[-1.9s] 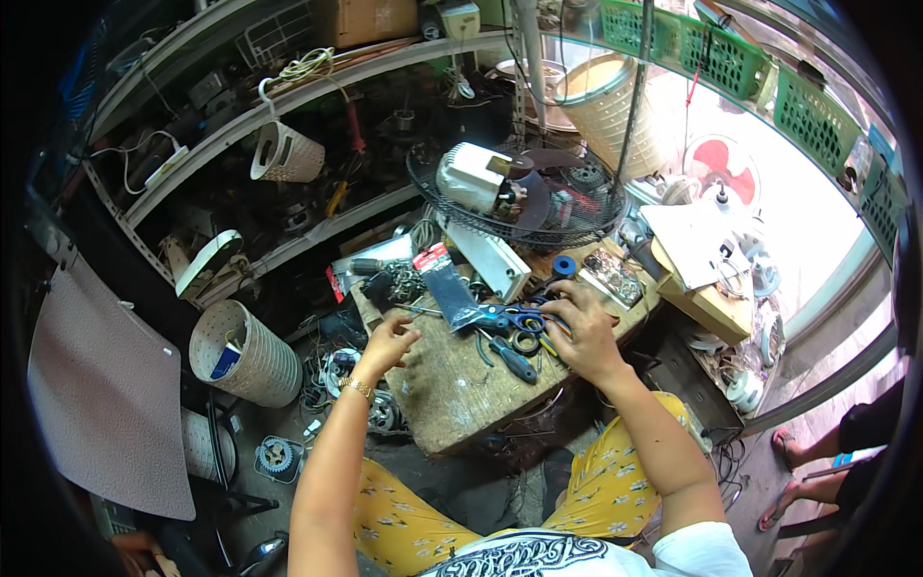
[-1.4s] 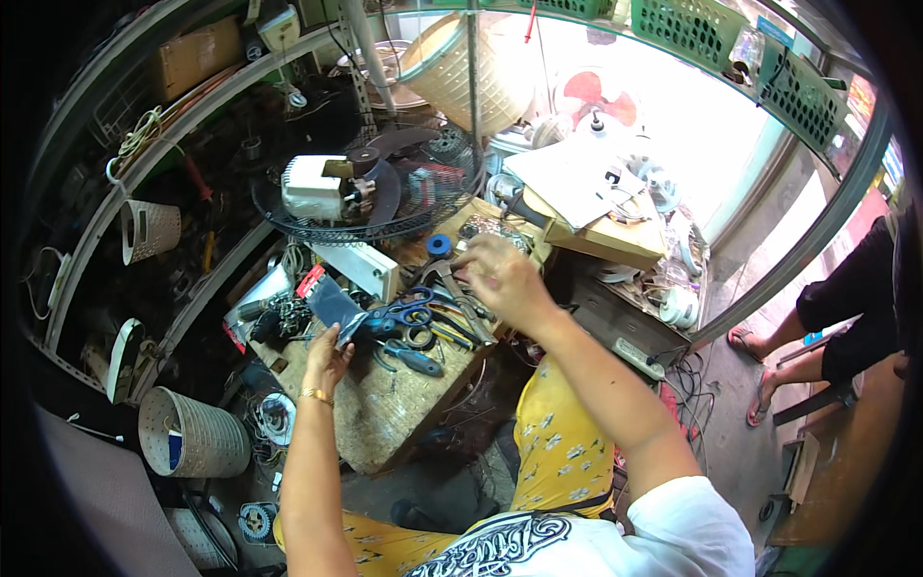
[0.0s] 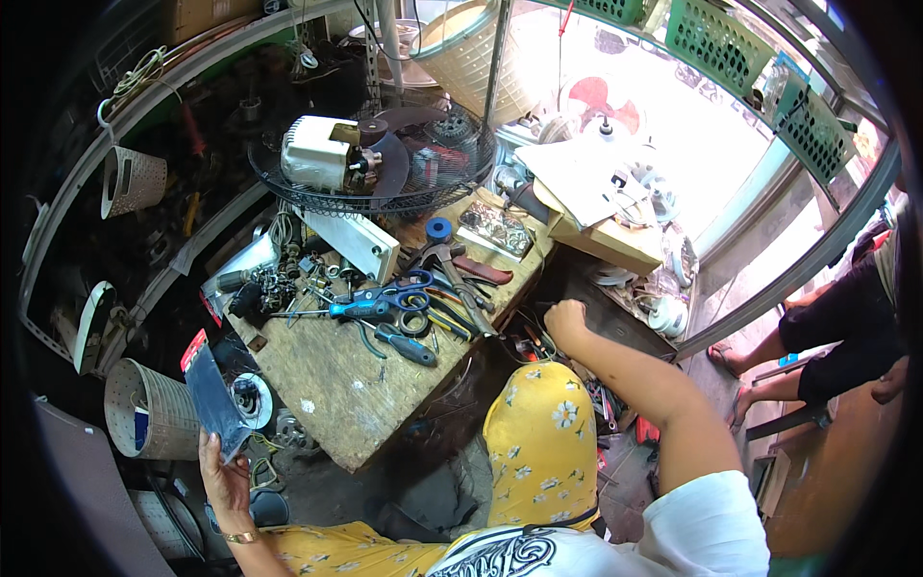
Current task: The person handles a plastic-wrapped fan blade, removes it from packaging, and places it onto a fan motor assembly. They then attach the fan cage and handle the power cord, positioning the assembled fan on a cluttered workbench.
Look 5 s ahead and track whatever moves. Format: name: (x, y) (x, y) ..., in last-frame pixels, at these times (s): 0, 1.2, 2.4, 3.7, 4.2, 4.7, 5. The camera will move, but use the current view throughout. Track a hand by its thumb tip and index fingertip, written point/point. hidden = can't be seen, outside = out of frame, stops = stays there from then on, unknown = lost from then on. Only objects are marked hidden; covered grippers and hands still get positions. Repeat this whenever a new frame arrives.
plastic packet with red header: (213, 394) (227, 391) (337, 406) (367, 413) (348, 411) stops
red utility knife: (482, 270) (482, 270) (478, 273) (360, 392) (431, 398) (359, 399) (358, 403)
left hand: (212, 433)/(210, 416) (260, 432)/(243, 413) (365, 446)/(338, 403) (358, 419)/(328, 385) (360, 423)/(332, 387) stops
right hand: (555, 328)/(558, 329) (628, 325)/(633, 325) (476, 263)/(480, 258) (413, 393)/(371, 383) (375, 408)/(352, 394) (384, 405)/(358, 390) (386, 408)/(356, 398)

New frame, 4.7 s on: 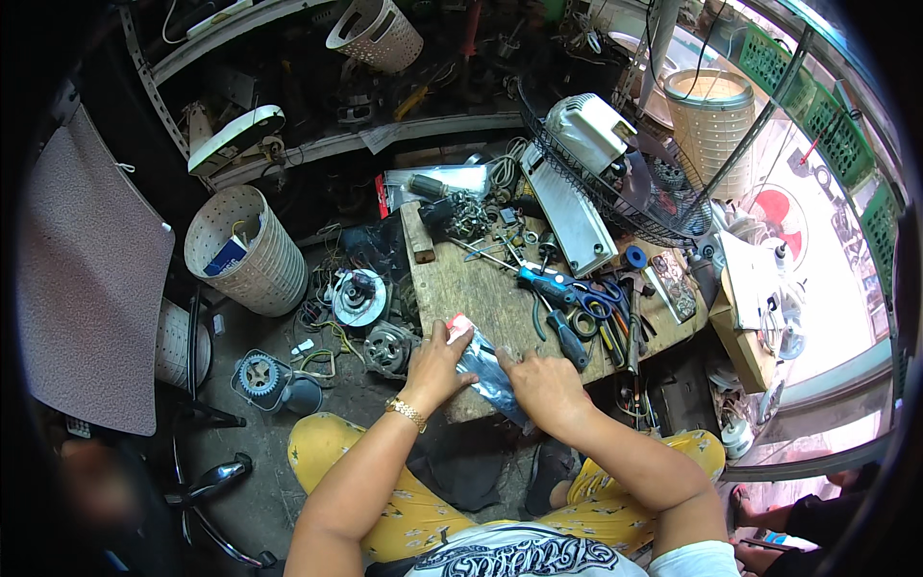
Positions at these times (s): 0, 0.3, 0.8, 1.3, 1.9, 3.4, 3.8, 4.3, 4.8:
plastic packet with red header: (487, 372) (487, 368) (499, 380) (501, 382) (507, 396) (448, 182) (438, 180) stops
red utility knife: (508, 361) (503, 364) (655, 300) (652, 287) (654, 314) stops
dark cylindrical motor rotor: (427, 186) (427, 186) (427, 186) (427, 186) (427, 186) (427, 186) (494, 189) (504, 207) (504, 207)
left hand: (473, 378)/(470, 333) (474, 377)/(471, 340) (471, 381)/(477, 359) (483, 375)/(487, 360) (491, 378)/(490, 369) (415, 202)/(429, 181) (479, 193)/(498, 177) (562, 365)/(573, 348) outside
right hand: (525, 378)/(508, 352) (525, 382)/(500, 358) (659, 313)/(663, 300) (656, 298)/(660, 289) (499, 372)/(497, 361) (544, 353)/(540, 342) (540, 352)/(537, 341) (550, 357)/(549, 346) (552, 354)/(549, 341)

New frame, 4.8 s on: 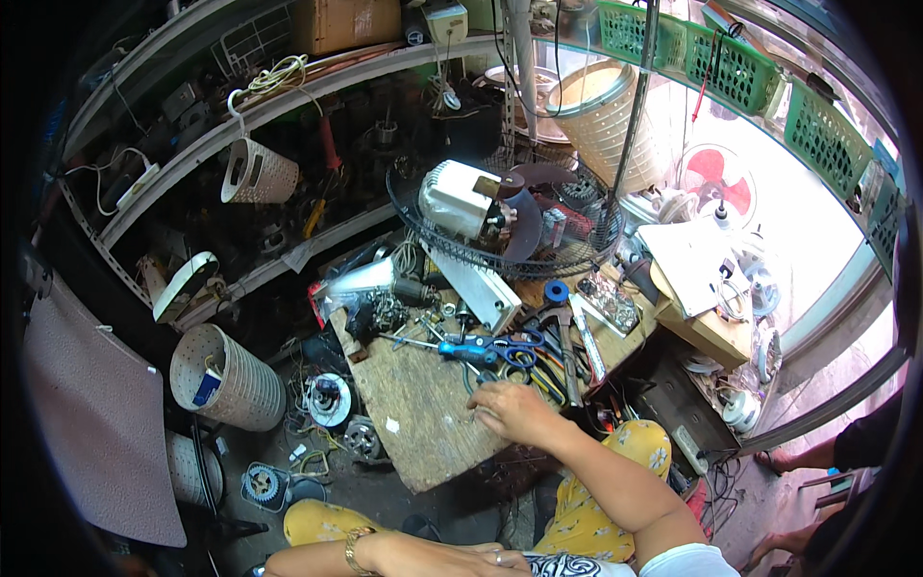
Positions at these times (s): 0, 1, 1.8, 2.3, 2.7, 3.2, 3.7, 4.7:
right hand: (481, 416)/(476, 405) (575, 429)/(571, 422) (674, 477)/(680, 467) (647, 496)/(653, 487) (545, 576)/(542, 572) outside/(547, 569) (549, 564)/(549, 561) (546, 509)/(546, 506)

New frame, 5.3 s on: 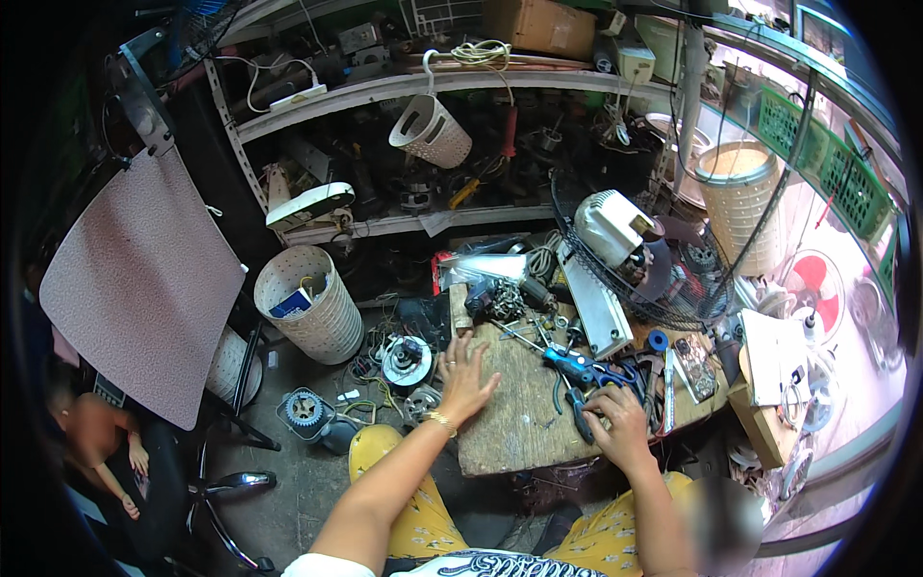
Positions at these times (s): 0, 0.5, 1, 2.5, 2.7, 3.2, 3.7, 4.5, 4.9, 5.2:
left hand: (498, 379)/(487, 347) (507, 380)/(495, 350) (468, 398)/(463, 365) (368, 399)/(355, 377) (368, 397)/(353, 376) (341, 384)/(317, 367) (365, 379)/(348, 360) (436, 373)/(429, 363) (446, 380)/(439, 369) (453, 380)/(446, 369)
right hand: (591, 419)/(593, 414) (555, 429)/(556, 424) (551, 420)/(552, 415) (537, 429)/(541, 421) (531, 421)/(536, 413) (500, 400)/(503, 394) (509, 405)/(516, 397) (588, 561)/(605, 548) (596, 543)/(602, 537) (598, 541)/(604, 537)

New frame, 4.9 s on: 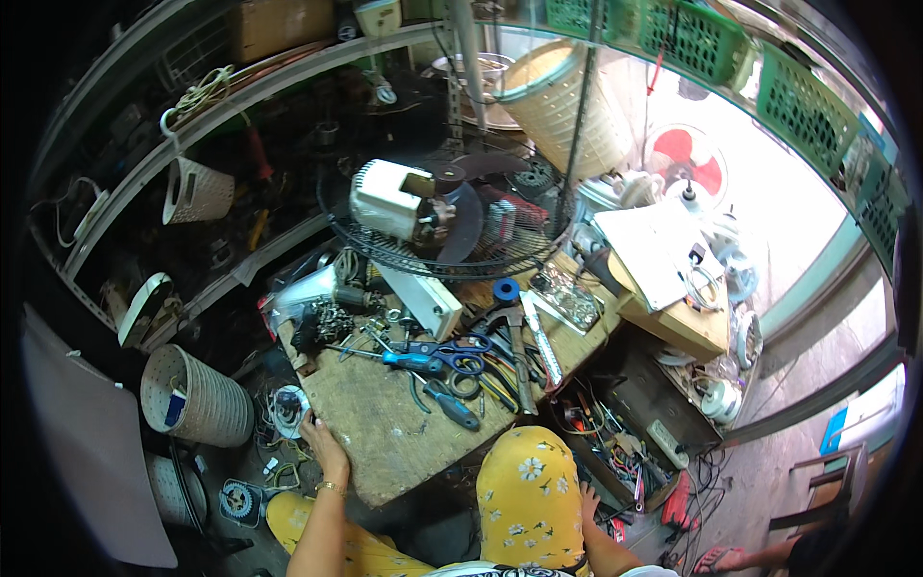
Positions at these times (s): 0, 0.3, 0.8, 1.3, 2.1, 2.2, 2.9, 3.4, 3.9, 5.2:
wire fan guard with solid hub: (444, 216) (444, 216) (444, 216) (444, 216) (451, 222) (449, 219) (446, 221) (424, 236) (410, 393) (385, 469)
wire fan guard with ring centre: (444, 225) (444, 225) (444, 225) (444, 225) (452, 230) (450, 226) (447, 229) (425, 245) (414, 399) (389, 472)
dark three-blade fan propeller: (459, 190) (459, 190) (459, 190) (459, 190) (469, 199) (465, 197) (454, 187) (424, 194) (391, 372) (358, 461)
white plastic motor cover: (389, 199) (389, 199) (389, 199) (389, 199) (398, 206) (396, 202) (392, 205) (362, 247) (377, 482) (353, 568)
small silver fan motor: (436, 219) (436, 219) (436, 219) (436, 219) hidden hidden (438, 226) (419, 255) (443, 466) hidden
small round cream parts basket: hidden hidden hidden hidden hidden hidden hidden hidden (333, 409) (316, 502)
left hand: (319, 421)/(310, 411) (324, 418)/(316, 409) (328, 420)/(322, 410) (327, 419)/(322, 409) (326, 417)/(320, 409) (326, 418)/(319, 409) (324, 419)/(318, 410) (327, 415)/(321, 406) (252, 434)/(262, 406) (274, 539)/(251, 520)
right hand: (573, 493)/(575, 485) (574, 490)/(578, 483) (631, 425)/(630, 418) (526, 248)/(519, 268) (530, 256)/(512, 250) (528, 255)/(509, 249) (524, 257)/(502, 251) (521, 295)/(496, 284) (579, 471)/(550, 436) (411, 576)/(360, 535)

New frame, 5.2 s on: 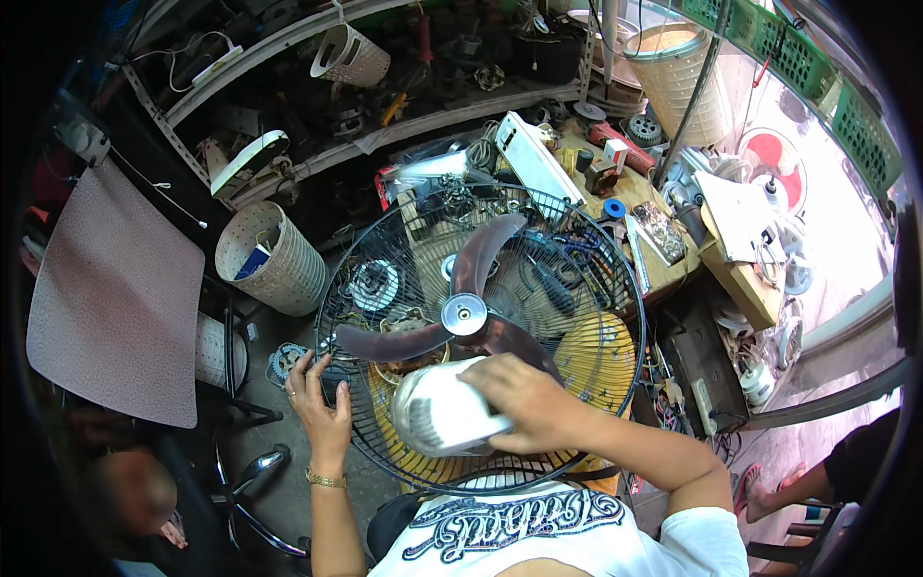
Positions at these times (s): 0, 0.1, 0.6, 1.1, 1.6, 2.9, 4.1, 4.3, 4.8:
wire fan guard with solid hub: (479, 335) (479, 333) (483, 334) (487, 331) (484, 332) (477, 322) (429, 311) (481, 340) (490, 344)
wire fan guard with ring centre: (482, 339) (482, 337) (485, 339) (489, 335) (494, 333) (486, 329) (781, 199) (829, 156) (628, 182)
dark three-blade fan propeller: (464, 314) (467, 313) (466, 312) (468, 312) (468, 317) (467, 314) (398, 305) (472, 333) (489, 342)
white plastic motor cover: (447, 408) (461, 382) (607, 256) (598, 284) (593, 280) (555, 272) (488, 220) (556, 275) (574, 293)
small silver fan motor: hidden hidden (488, 388) (488, 387) (490, 391) (504, 385) (465, 357) (514, 390) (523, 400)
small round cream parts basket: (407, 351) (400, 352) (415, 353) (416, 349) (413, 356) (415, 369) (366, 381) (426, 392) (444, 400)
left hand: (344, 387)/(329, 361) (350, 385)/(342, 363) (381, 368)/(381, 340) (330, 312)/(325, 300) (311, 328)/(314, 294) (306, 387)/(327, 337) (258, 423)/(271, 372) (314, 413)/(333, 368) (338, 408)/(351, 370)
right hand: (492, 434)/(466, 372) (508, 405)/(504, 335) (632, 288)/(660, 247) (645, 287)/(644, 263) (646, 285)/(635, 272) (649, 295)/(632, 292) (856, 344)/(875, 326) unknown

